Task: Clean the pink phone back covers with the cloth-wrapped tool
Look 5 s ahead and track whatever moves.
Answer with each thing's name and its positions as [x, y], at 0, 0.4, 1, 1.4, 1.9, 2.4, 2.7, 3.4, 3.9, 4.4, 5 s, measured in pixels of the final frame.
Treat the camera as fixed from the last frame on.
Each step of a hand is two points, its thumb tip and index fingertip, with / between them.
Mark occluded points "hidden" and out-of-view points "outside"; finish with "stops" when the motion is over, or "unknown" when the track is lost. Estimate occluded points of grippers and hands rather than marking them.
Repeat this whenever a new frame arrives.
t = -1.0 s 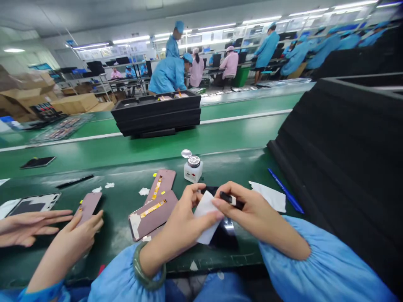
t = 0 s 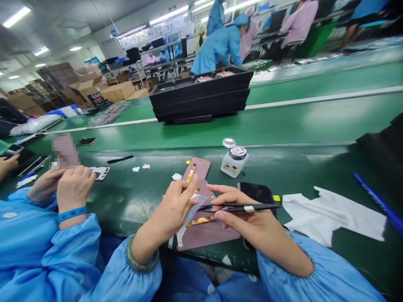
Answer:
pink phone panel with black front: [200, 196] [200, 196] [200, 196] [200, 196] [200, 196] [200, 196] [194, 195] [179, 202] [197, 203] [192, 223] [172, 222]
black tweezers with white band: [241, 208] [226, 202] [207, 196] [227, 224] [239, 265] [308, 185] [276, 147] [292, 152] outside [345, 235] [225, 219]
small white cleaning cloth: [194, 210] [187, 206] [179, 211] [187, 219] [203, 220] [263, 188] [258, 156] [267, 159] outside [295, 222] [208, 220]
left hand: [194, 200]/[199, 176] [187, 196]/[187, 197] [180, 202]/[179, 181] [179, 222]/[174, 193] [202, 215]/[197, 211] [209, 218]/[201, 191] [204, 209]/[196, 180] [194, 210]/[184, 186] [206, 211]/[187, 187] [203, 229]/[195, 206] [191, 231]/[184, 209]
right hand: [215, 213]/[212, 207] [208, 209]/[204, 205] [191, 204]/[190, 202] [200, 223]/[195, 216] [218, 235]/[210, 234] [260, 173]/[268, 173] [246, 149]/[253, 142] [260, 149]/[269, 143] [370, 219]/[378, 222] [292, 216]/[296, 212] [199, 209]/[196, 207]

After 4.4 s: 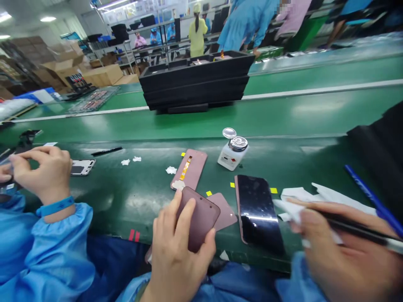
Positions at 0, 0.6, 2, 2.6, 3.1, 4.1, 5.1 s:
pink phone panel with black front: [193, 227] [170, 226] [171, 226] [172, 224] [171, 225] [176, 223] [179, 226]
black tweezers with white band: [356, 231] [228, 218] [236, 214] [228, 212] [224, 213] [231, 207] [239, 210]
small white cleaning cloth: [296, 216] [202, 216] [205, 213] [201, 213] [200, 213] [204, 210] [209, 211]
left hand: [201, 228]/[193, 204] [187, 230]/[180, 208] [187, 231]/[180, 207] [188, 231]/[181, 207] [187, 231]/[179, 208] [190, 231]/[183, 207] [191, 234]/[184, 210]
right hand: [297, 211]/[300, 206] [197, 206]/[195, 204] [205, 203]/[201, 204] [197, 205]/[195, 203] [196, 206]/[193, 204] [202, 203]/[201, 202] [208, 201]/[206, 201]

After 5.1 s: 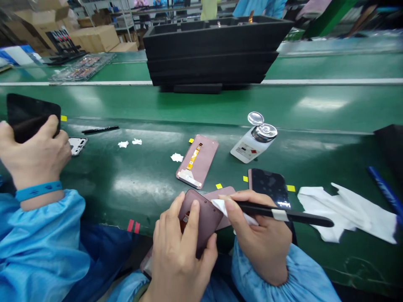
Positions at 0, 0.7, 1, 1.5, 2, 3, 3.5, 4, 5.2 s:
pink phone panel with black front: [193, 226] [197, 225] [198, 227] [168, 238] [166, 253] [183, 204] [183, 204] [183, 204] [228, 241]
black tweezers with white band: [276, 214] [270, 215] [289, 218] [279, 213] [281, 223] [296, 214] [274, 289] [385, 192] outside
small white cleaning cloth: [230, 211] [229, 213] [238, 212] [233, 212] [228, 219] [217, 215] [229, 211] [300, 188] outside
left hand: [202, 232]/[196, 205] [205, 230]/[201, 203] [205, 233]/[201, 206] [184, 228]/[166, 190] [171, 232]/[174, 197] [209, 197]/[212, 192] [206, 228]/[219, 201] [214, 214]/[202, 189] [236, 223]/[196, 184]
right hand: [228, 197]/[228, 198] [226, 203]/[227, 202] [237, 201]/[238, 202] [228, 201]/[230, 198] [226, 210]/[231, 209] [250, 215]/[251, 207] [239, 237]/[233, 239] [292, 173]/[296, 169] [377, 208]/[374, 208]

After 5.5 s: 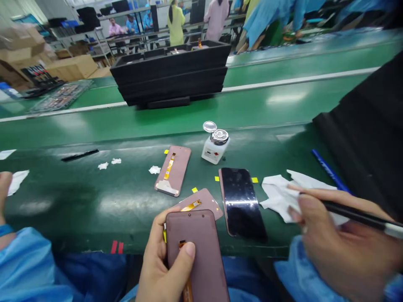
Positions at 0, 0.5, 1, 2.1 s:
pink phone panel with black front: [196, 258] [187, 259] stops
black tweezers with white band: [356, 216] [241, 221] [233, 220] [239, 219]
small white cleaning cloth: [297, 200] [201, 226] [196, 223] [197, 223]
right hand: [296, 196]/[298, 196] [199, 221]/[199, 214] [195, 220]/[194, 215] [198, 215]/[197, 211]

